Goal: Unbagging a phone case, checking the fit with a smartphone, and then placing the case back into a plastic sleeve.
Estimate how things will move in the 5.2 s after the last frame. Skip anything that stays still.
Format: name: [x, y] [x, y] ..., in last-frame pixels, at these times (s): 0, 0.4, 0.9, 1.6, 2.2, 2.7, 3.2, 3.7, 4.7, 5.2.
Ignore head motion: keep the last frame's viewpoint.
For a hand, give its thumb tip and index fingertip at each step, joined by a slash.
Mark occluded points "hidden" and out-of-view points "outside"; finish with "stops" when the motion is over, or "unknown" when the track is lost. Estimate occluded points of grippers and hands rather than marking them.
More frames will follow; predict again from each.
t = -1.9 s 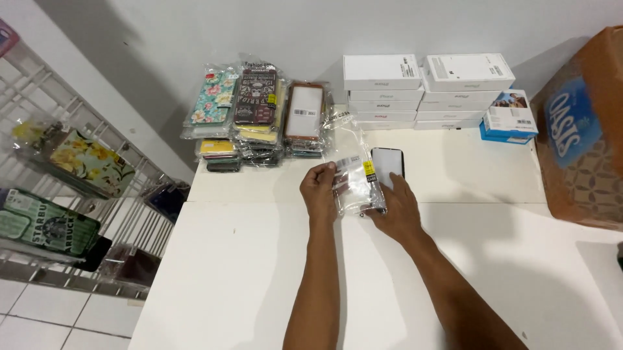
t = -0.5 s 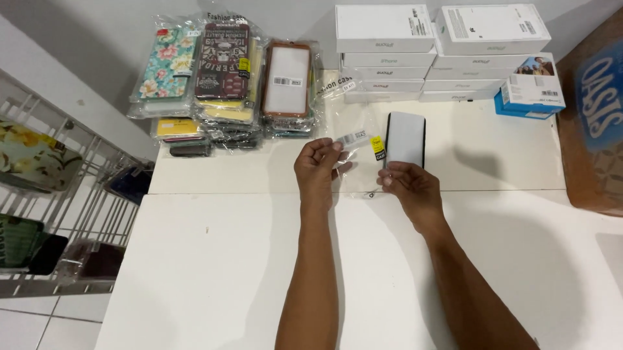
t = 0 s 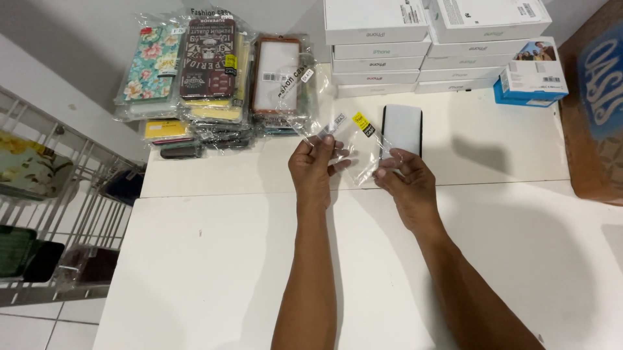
clear plastic sleeve with barcode and yellow label: [337, 126] [335, 127] [346, 132] [363, 139] [373, 144] [326, 137] [342, 148] [349, 151] [361, 140] [382, 144]
left hand: [331, 137]/[329, 140] [327, 134]/[325, 140] [333, 134]/[331, 142] [353, 143]/[349, 146] [378, 164]/[365, 128] [319, 147]/[311, 124] [344, 155]/[342, 134] [351, 158]/[350, 147] [303, 139]/[303, 128] [318, 143]/[311, 134]
right hand: [380, 170]/[392, 154] [359, 183]/[368, 169] [360, 189]/[362, 185] [417, 154]/[406, 156] [410, 164]/[406, 168] [393, 170]/[403, 154] [394, 167]/[401, 146] [402, 160]/[401, 148] [417, 153]/[405, 150] [427, 145]/[423, 140]

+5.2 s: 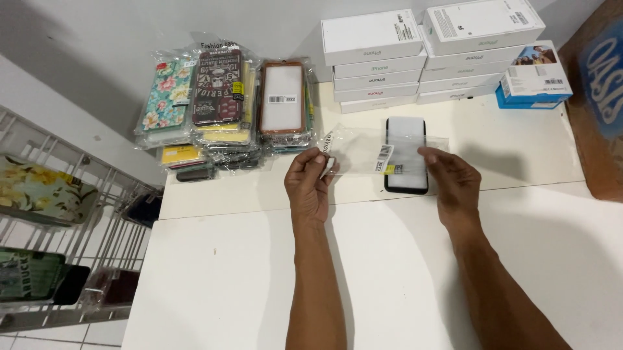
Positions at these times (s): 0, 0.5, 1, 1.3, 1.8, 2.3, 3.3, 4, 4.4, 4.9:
clear plastic sleeve with barcode and yellow label: [385, 156] [387, 171] [384, 170] [388, 172] [381, 176] [364, 136] [350, 137] [375, 124] [384, 113] [377, 124]
left hand: [323, 158]/[316, 150] [341, 159]/[338, 153] [329, 152]/[331, 155] [335, 152]/[333, 156] [318, 150]/[318, 154] [376, 163]/[373, 157] [357, 160]/[353, 152] [379, 183]/[355, 142] [368, 166]/[359, 151] [368, 177]/[367, 174]
right hand: [430, 154]/[425, 149] [437, 155]/[437, 149] [435, 157]/[435, 156] [437, 157]/[444, 155] [440, 159]/[428, 159] [421, 156]/[408, 145] [401, 165]/[411, 151] [410, 165]/[414, 157] [408, 164]/[415, 157] [405, 168]/[412, 152]

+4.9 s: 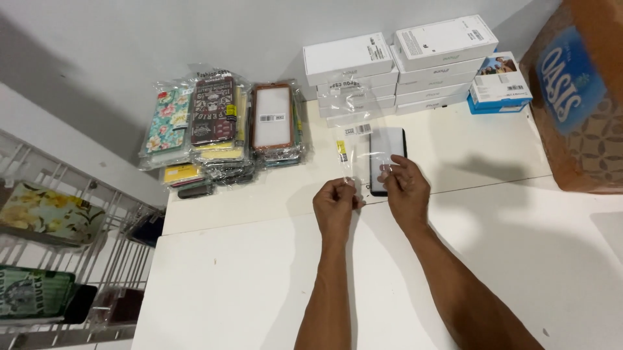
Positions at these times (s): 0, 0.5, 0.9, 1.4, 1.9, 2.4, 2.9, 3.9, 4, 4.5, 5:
clear plastic sleeve with barcode and yellow label: [357, 135] [332, 182] [319, 206] [357, 241] [369, 250] [385, 248] [383, 247] [387, 256] [388, 256] [385, 253] [392, 252]
left hand: [353, 184]/[352, 182] [308, 169]/[313, 164] [285, 171]/[284, 170] [351, 194]/[346, 184] [367, 195]/[360, 194] [365, 188]/[364, 191] [364, 189]/[361, 188] [373, 200]/[359, 181] [373, 199]/[362, 185] [362, 188]/[367, 185] [361, 184]/[364, 187]
right hand: [387, 174]/[391, 158] [370, 202]/[364, 183] [363, 228]/[351, 203] [385, 186]/[376, 180] [385, 184]/[381, 182] [396, 174]/[388, 181] [387, 175]/[380, 190] [374, 188]/[377, 195] [374, 188]/[377, 195] [386, 178]/[377, 190] [391, 177]/[383, 181]

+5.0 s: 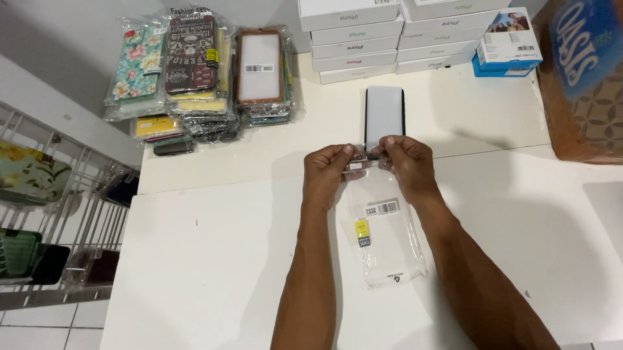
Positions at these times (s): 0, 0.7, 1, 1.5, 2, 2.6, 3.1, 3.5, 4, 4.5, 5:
clear plastic sleeve with barcode and yellow label: [385, 217] [363, 215] [380, 193] [335, 157] [310, 150] [318, 142] [345, 147] [363, 137] [332, 145] [326, 146] [306, 139]
black phone case with white insert: [385, 122] [385, 122] [385, 122] [385, 122] [385, 122] [385, 122] [385, 122] [385, 122] [385, 122] [386, 122] [400, 121]
left hand: [356, 144]/[359, 148] [346, 138]/[347, 144] [372, 173]/[355, 147] [327, 142]/[309, 130] [310, 132]/[288, 127] [320, 126]/[299, 125] [369, 171]/[322, 138] [358, 177]/[302, 153] [337, 169]/[300, 153] [333, 166]/[296, 148] [334, 174]/[311, 147]
right hand: [388, 138]/[379, 142] [380, 141]/[375, 152] [404, 128]/[395, 143] [408, 124]/[381, 135] [370, 173]/[369, 142] [371, 158]/[374, 144] [375, 150]/[379, 150] [377, 147]/[383, 147] [362, 156]/[364, 146] [363, 148]/[386, 137] [392, 152]/[421, 117]

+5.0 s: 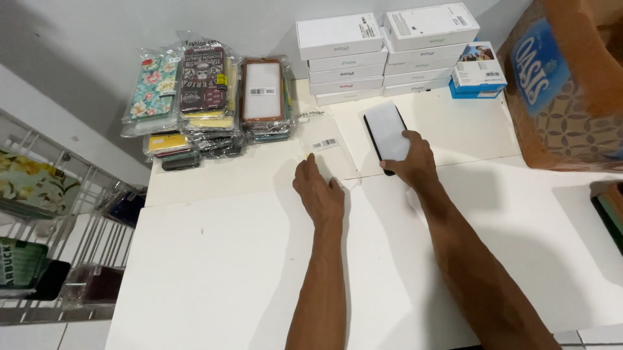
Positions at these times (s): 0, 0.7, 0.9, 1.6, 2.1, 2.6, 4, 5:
clear plastic sleeve with barcode and yellow label: [326, 147] [326, 147] [326, 147] [326, 147] [326, 147] [326, 147] [335, 144] [339, 147]
black phone case with white insert: [388, 137] [372, 159] [361, 174] [369, 173] [356, 163] [356, 156] [405, 154] [412, 157]
left hand: [331, 184]/[310, 159] [318, 151]/[323, 147] [322, 155]/[322, 150] [344, 163]/[332, 147] [344, 162]/[328, 147] [345, 158]/[327, 144] [339, 172]/[339, 172] [342, 166]/[345, 167]
right hand: [383, 163]/[407, 133] [393, 178]/[391, 149] [382, 192]/[379, 161] [387, 170]/[382, 161] [380, 177]/[383, 155] [363, 193]/[371, 162] [398, 178]/[419, 160] [366, 180]/[363, 180]

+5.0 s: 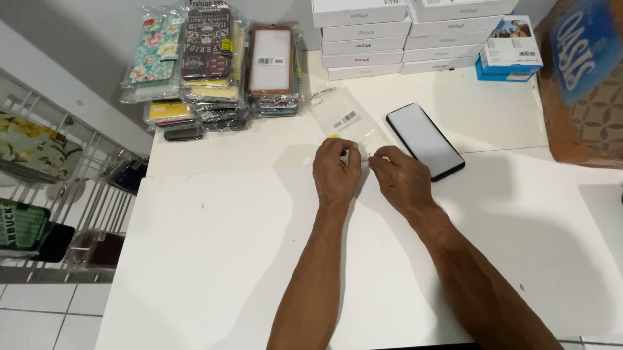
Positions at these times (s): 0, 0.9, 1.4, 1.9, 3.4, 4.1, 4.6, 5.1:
clear plastic sleeve with barcode and yellow label: [349, 125] [360, 132] [367, 107] [357, 111] [361, 112] [354, 108] [343, 108] [355, 101]
black phone case with white insert: [425, 142] [425, 142] [425, 142] [425, 142] [429, 193] [403, 179] [405, 180] [399, 164]
left hand: [350, 147]/[353, 149] [342, 120]/[355, 131] [340, 108]/[355, 126] [336, 108]/[355, 123] [341, 107]/[365, 100] [340, 109]/[364, 105] [335, 110]/[357, 105] [354, 108]/[379, 102]
right hand: [375, 163]/[372, 164] [368, 162]/[366, 140] [369, 171]/[365, 158] [371, 173]/[376, 157] [445, 222]/[434, 196] [402, 212]/[409, 181] [411, 212]/[411, 182] [397, 195]/[408, 171]

